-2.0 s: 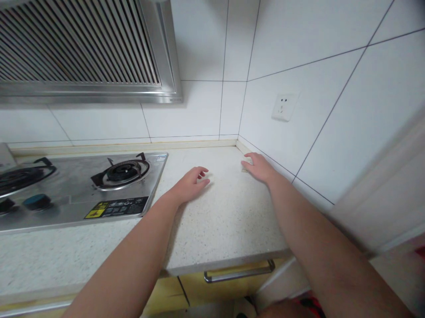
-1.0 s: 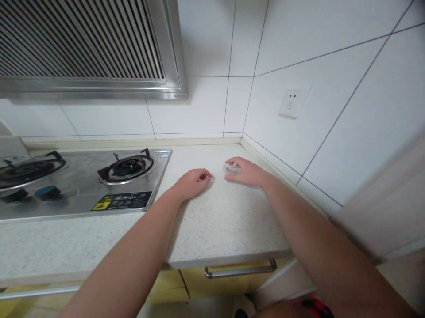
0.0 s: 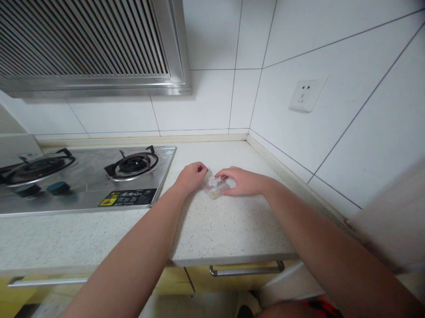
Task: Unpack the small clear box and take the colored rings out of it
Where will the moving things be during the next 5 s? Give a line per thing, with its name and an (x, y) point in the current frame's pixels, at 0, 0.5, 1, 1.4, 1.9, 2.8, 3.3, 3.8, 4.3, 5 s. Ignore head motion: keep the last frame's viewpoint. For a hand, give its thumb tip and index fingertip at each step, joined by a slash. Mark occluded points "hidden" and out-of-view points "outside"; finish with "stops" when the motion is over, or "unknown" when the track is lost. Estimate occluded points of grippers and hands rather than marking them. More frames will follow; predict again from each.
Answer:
small clear plastic box: (215, 186) (217, 186) (224, 177) (226, 167) (225, 169) (222, 178) (219, 180) stops
clear plastic wrapper: (213, 184) (215, 184) (222, 175) (225, 167) (225, 169) (225, 177) stops
left hand: (207, 169)/(206, 174) (210, 171)/(210, 175) (208, 159)/(215, 169) (220, 167)/(217, 162) (218, 164)/(218, 165) (226, 189)/(225, 177) (226, 191)/(222, 181) stops
right hand: (224, 195)/(216, 178) (222, 198)/(211, 176) (223, 188)/(218, 170) (224, 170)/(225, 162) (226, 168)/(222, 165) (225, 190)/(219, 174) (227, 193)/(220, 176) stops

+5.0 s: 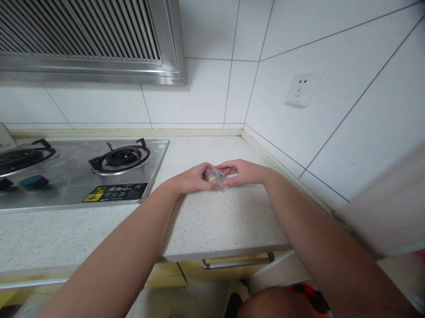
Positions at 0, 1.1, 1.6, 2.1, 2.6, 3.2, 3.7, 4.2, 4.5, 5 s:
small clear plastic box: (212, 176) (214, 175) (219, 185) stops
clear plastic wrapper: (220, 174) (229, 166) (229, 164) (221, 170) (211, 164) (174, 157) (178, 160) hidden hidden hidden
left hand: (219, 188)/(216, 174) (220, 188)/(217, 167) (217, 201)/(217, 177) (214, 164)/(213, 161) (203, 155)/(205, 150) (165, 157)/(169, 155) (180, 168)/(179, 163) (180, 168)/(178, 161) (179, 168)/(176, 161) (192, 164)/(194, 160)
right hand: (224, 185)/(215, 169) (233, 154)/(229, 158) (234, 151)/(230, 153) (229, 153)/(225, 157) (233, 147)/(227, 152) (234, 149)/(229, 155) (231, 155)/(226, 159) (229, 160)/(226, 165) (226, 164)/(226, 169) (223, 177)/(223, 173)

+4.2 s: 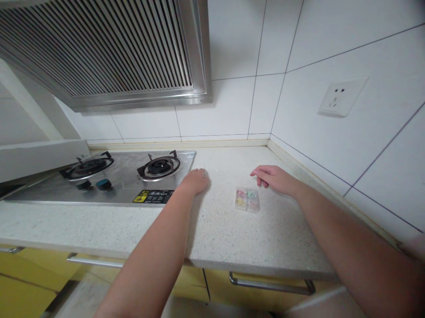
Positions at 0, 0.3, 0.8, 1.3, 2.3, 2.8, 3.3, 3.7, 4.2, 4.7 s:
small clear plastic box: (247, 200) (247, 200) (247, 200) (246, 196) (250, 175) (248, 177) (242, 184) (241, 185) (242, 190) (242, 195)
left hand: (206, 178)/(204, 172) (205, 179)/(203, 171) (218, 175)/(220, 171) (227, 184)/(231, 181) (228, 187)/(230, 179) (228, 187)/(231, 178) (229, 181)/(232, 176) (232, 180)/(235, 179) (232, 179)/(237, 178) (235, 186)/(237, 186)
right hand: (255, 172)/(252, 177) (252, 177)/(252, 181) (249, 190)/(249, 185) (252, 205)/(244, 187) (252, 189)/(249, 164) (250, 191)/(245, 166) (251, 198)/(243, 175) (250, 200)/(241, 175) (250, 203)/(242, 181) (250, 195)/(244, 186)

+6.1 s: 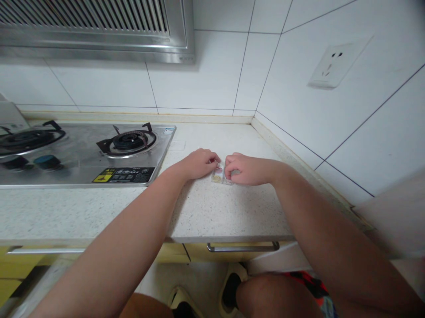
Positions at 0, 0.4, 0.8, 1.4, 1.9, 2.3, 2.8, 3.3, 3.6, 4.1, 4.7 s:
right hand: (232, 178)/(230, 183) (232, 174)/(226, 181) (231, 174)/(228, 180) (232, 177)/(232, 182) (230, 178)/(232, 182) (225, 173)/(226, 174) (229, 173)/(230, 175) (231, 173)/(234, 176) (233, 174)/(234, 177) (231, 173)/(236, 176) (233, 173)/(231, 178)

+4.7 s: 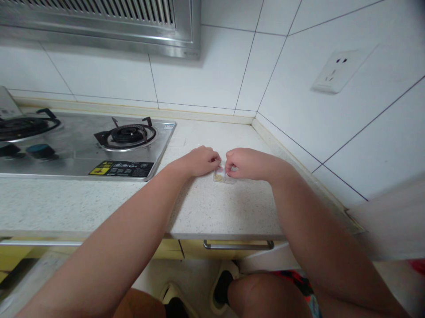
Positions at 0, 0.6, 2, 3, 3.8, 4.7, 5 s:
small white ring: hidden (232, 148) (212, 140) (211, 150) (209, 151) (210, 155) (209, 155)
small pink ring: hidden (220, 170) (220, 170) hidden (219, 158) (212, 151) (211, 152)
left hand: (218, 163)/(218, 164) (223, 152)/(227, 153) (217, 140)/(212, 144) (213, 147)/(216, 144) (212, 146)/(215, 144) (211, 142)/(219, 148) (210, 142)/(219, 148)
right hand: (233, 172)/(231, 177) (232, 149)/(231, 147) (220, 165)/(220, 163) (222, 162)/(224, 163) (220, 160)/(220, 162) (215, 150)/(211, 150) (221, 145)/(218, 146)

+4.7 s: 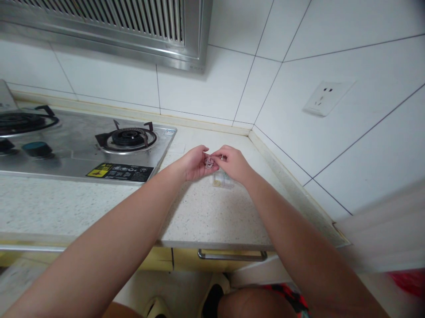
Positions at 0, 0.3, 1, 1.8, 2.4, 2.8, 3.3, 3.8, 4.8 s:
small green ring: hidden (227, 175) (227, 175) hidden hidden hidden hidden hidden (212, 158)
right hand: (213, 159)/(210, 158) (219, 155)/(217, 155) (226, 169)/(228, 171) (229, 171)/(229, 171) (229, 170)/(229, 173) (231, 169)/(231, 171) (230, 172)/(231, 172) (230, 171)/(233, 174) (216, 157)/(209, 155)

